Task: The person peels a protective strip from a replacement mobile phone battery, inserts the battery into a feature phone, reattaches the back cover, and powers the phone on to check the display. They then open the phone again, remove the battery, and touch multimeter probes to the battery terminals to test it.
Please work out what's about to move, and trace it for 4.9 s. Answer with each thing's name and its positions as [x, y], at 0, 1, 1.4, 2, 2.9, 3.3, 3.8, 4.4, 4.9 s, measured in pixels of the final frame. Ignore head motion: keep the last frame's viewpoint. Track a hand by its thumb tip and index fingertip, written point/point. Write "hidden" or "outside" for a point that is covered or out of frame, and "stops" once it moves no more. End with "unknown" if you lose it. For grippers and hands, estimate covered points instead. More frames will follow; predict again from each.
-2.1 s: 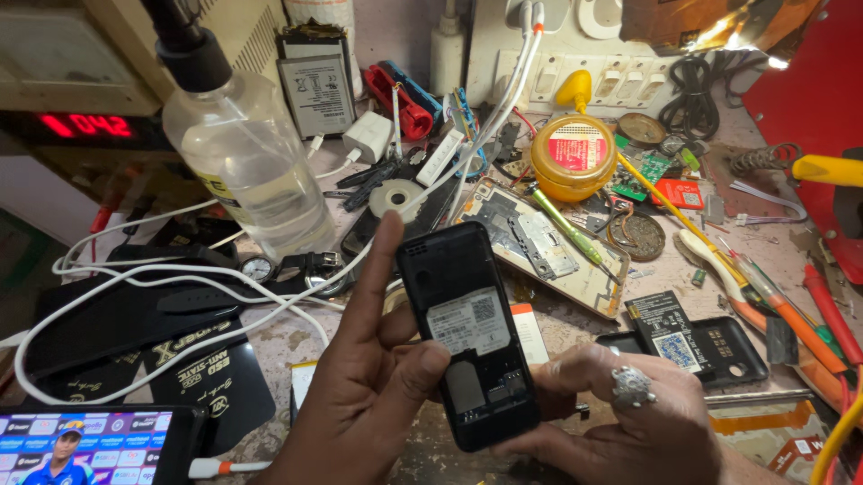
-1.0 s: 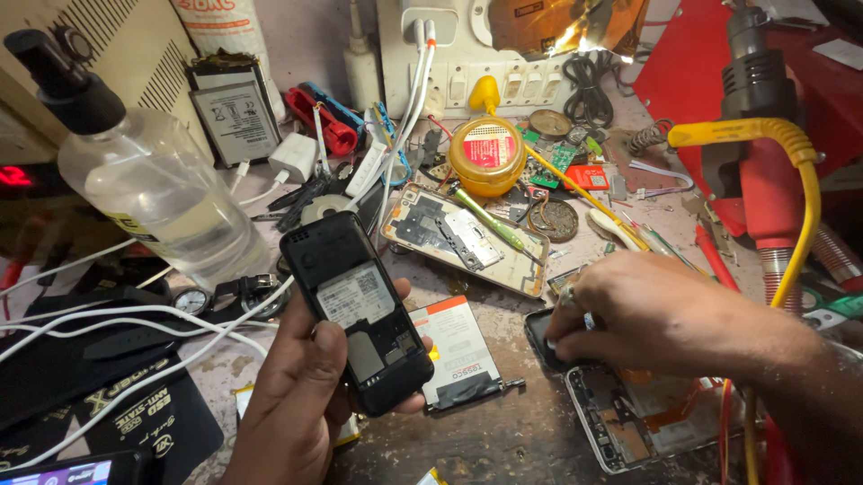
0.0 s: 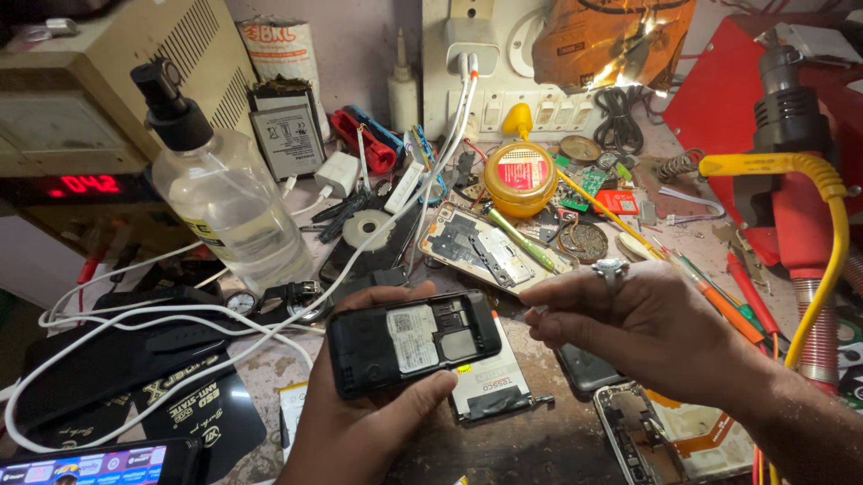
black feature phone: [414, 342] [476, 380] [483, 394] [477, 399] [476, 402] [477, 407] stops
small red and white SIM card: [535, 314] [510, 326] [491, 373] [494, 375] [491, 384] [489, 388] [495, 378] [496, 385] [497, 393]
left hand: [447, 381]/[409, 302] [463, 399]/[471, 311] [478, 368]/[491, 377] [479, 383]/[485, 390] [480, 392]/[484, 397] [479, 398]/[487, 400] [478, 383]/[497, 387] [481, 399]/[493, 395] [485, 405]/[488, 403]
right hand: [550, 325]/[526, 304] [527, 333]/[523, 322] [509, 385]/[503, 371] [506, 390]/[502, 364] [500, 399]/[495, 375] [496, 402]/[492, 376] [506, 394]/[499, 367] [506, 402]/[505, 376] [503, 412]/[499, 385]

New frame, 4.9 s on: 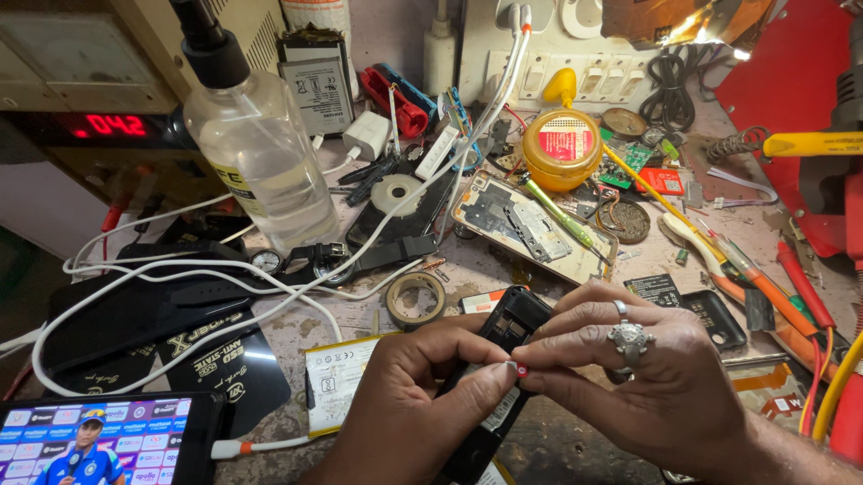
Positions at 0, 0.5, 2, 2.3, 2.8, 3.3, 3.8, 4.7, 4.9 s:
black feature phone: [496, 385] [495, 383] [530, 369] [527, 369] [532, 370] [531, 370] [507, 354] [489, 375] [489, 375]
small red and white SIM card: [519, 370] [516, 374] [527, 330] [525, 334] [520, 342] [503, 323] [486, 305] [473, 334] [474, 332]
left hand: [505, 381]/[507, 379] [504, 383]/[506, 376] [513, 396]/[512, 294] [519, 397]/[522, 294] [517, 405]/[525, 302] [515, 400]/[519, 301] [484, 368]/[487, 282] [468, 351]/[491, 315] [470, 348]/[491, 310]
right hand: [525, 389]/[524, 362] [521, 391]/[519, 365] [537, 344]/[547, 332] [533, 346]/[537, 331] [529, 356]/[538, 333] [523, 355]/[526, 331] [519, 363]/[499, 290] [513, 398]/[517, 303] [512, 395]/[516, 302]

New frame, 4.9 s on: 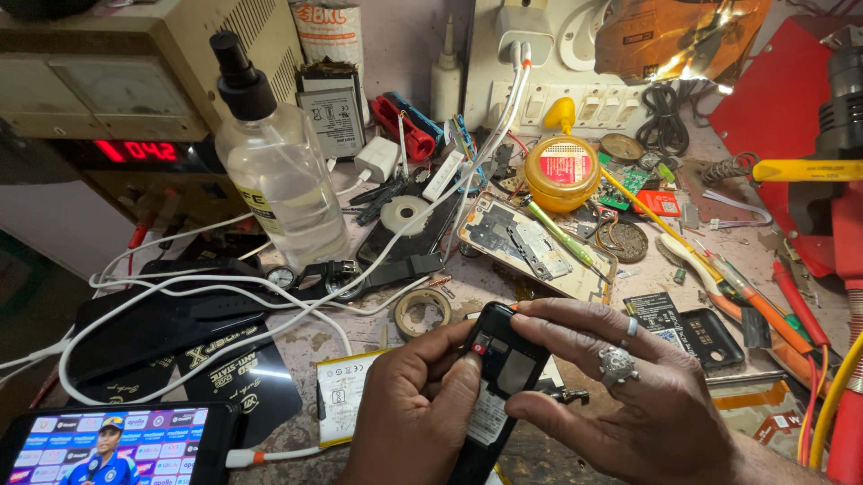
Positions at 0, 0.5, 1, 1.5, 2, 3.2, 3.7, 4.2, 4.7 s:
black feature phone: [494, 391] [470, 369] [480, 342] [488, 342] [484, 349] [484, 349] [484, 349] [474, 347] [547, 310]
small red and white SIM card: [479, 348] [453, 316] [455, 299] [468, 305] [464, 308] [464, 308] [464, 308] hidden hidden
brown tape roll: [422, 315] [422, 315] [422, 315] [422, 315] [322, 310] [261, 434] stops
left hand: [474, 364]/[495, 327] [451, 330]/[464, 300] [476, 343]/[463, 278] [479, 356]/[448, 282] outside/[90, 409] outside/[53, 418] [467, 448]/[420, 291] [482, 441]/[465, 258] [584, 423]/[491, 233]
right hand: [516, 410]/[519, 318] [637, 273]/[631, 235] [652, 356]/[626, 282] [639, 327]/[625, 280] [643, 322]/[631, 283] [645, 317]/[634, 279] [629, 324]/[615, 282] [622, 325]/[608, 280] [627, 325]/[590, 266]

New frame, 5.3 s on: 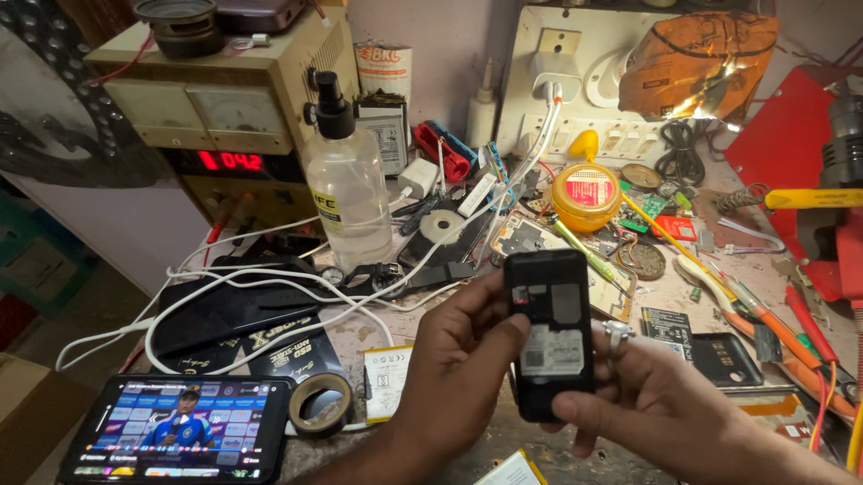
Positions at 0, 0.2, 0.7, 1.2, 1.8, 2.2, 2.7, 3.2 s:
black feature phone: [549, 334] [534, 346] [505, 360] [529, 365] [536, 352] [534, 351] [547, 373] [547, 335]
small red and white SIM card: [519, 300] [507, 305] [481, 314] [502, 317] [508, 307] hidden hidden hidden
black phone battery with QR label: [667, 334] [667, 334] [655, 344] [638, 310] [592, 290] [539, 330] [558, 345] [558, 325]
left hand: [524, 323]/[543, 278] [511, 319]/[535, 290] [487, 330]/[495, 288] [518, 373]/[496, 263] [533, 371]/[499, 251] [512, 384]/[494, 257] [545, 387]/[528, 275] [534, 359]/[540, 313]
right hand: [564, 407]/[548, 372] [544, 432]/[533, 405] [653, 366]/[638, 290] [660, 297]/[638, 269] [641, 316]/[623, 284] [553, 390]/[558, 355] [544, 413]/[554, 284] [600, 335]/[596, 279]

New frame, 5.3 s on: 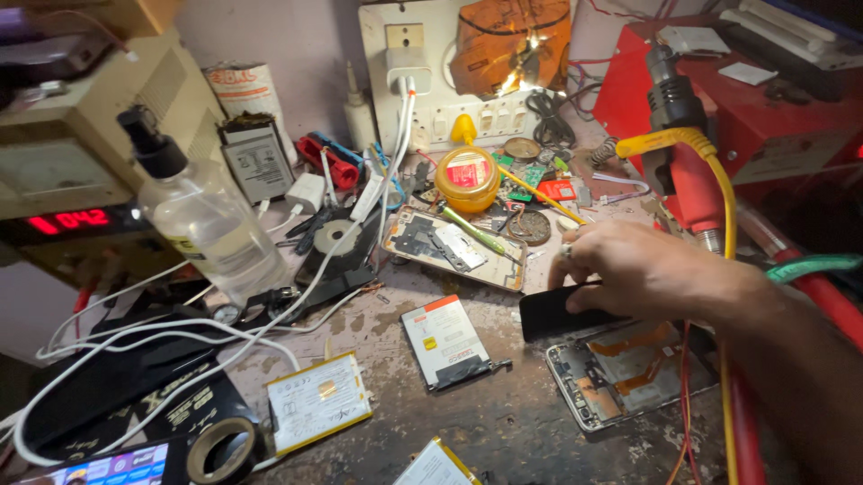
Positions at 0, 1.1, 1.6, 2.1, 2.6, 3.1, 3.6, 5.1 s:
black feature phone: hidden [458, 371] [516, 446] [100, 304] hidden hidden hidden hidden
black phone back cover: [573, 311] [461, 367] [515, 446] [92, 305] hidden hidden hidden hidden
left hand: [76, 392]/[15, 376] [467, 366]/[431, 282] [538, 452]/[550, 405] [199, 328]/[219, 274] outside [65, 421]/[61, 414] [217, 418]/[210, 406] [462, 398]/[440, 361]
right hand: [566, 315]/[550, 288] [484, 335]/[471, 287] [519, 439]/[530, 404] [463, 358]/[468, 290] [455, 370]/[445, 337] [455, 361]/[443, 325] [460, 361]/[443, 324] [501, 380]/[495, 337]

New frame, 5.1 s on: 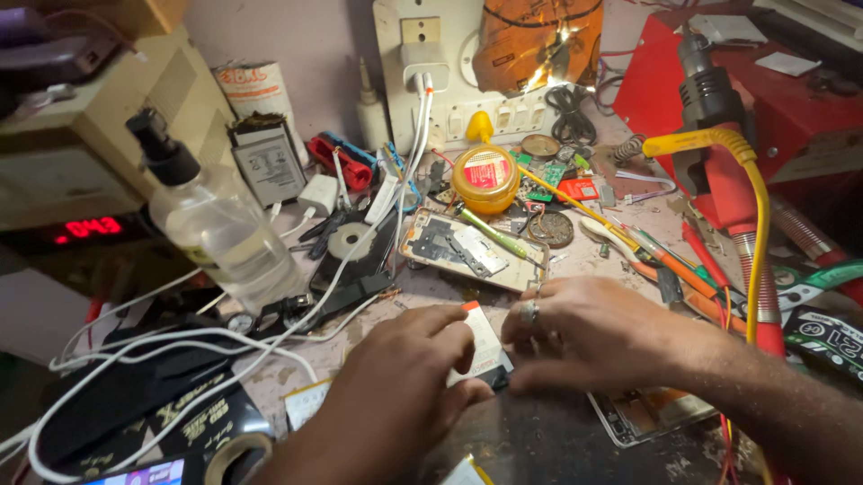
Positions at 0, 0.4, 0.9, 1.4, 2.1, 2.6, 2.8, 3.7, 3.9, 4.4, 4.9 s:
pair of red and orange multimeter probes: [689, 261] [689, 261] [689, 261] [689, 261] [689, 261] [689, 261] [689, 261] [689, 261] [675, 251] [640, 227] [509, 450]
left hand: [480, 405]/[457, 367] [490, 417]/[460, 358] [488, 417]/[458, 357] [476, 387]/[479, 366] [520, 444]/[516, 381] [511, 433]/[509, 369] [488, 392]/[503, 349] [479, 367]/[487, 338] [482, 366]/[489, 337] [485, 361]/[495, 326] [494, 369]/[512, 329]
right hand: [520, 386]/[513, 341] [535, 398]/[517, 357] [532, 375]/[521, 360] [558, 300]/[541, 288] [535, 367]/[530, 354] [563, 297]/[556, 292] [676, 261]/[683, 261] [666, 212]/[674, 206] [659, 233]/[655, 201] [642, 227]/[640, 191] [556, 389]/[549, 295]

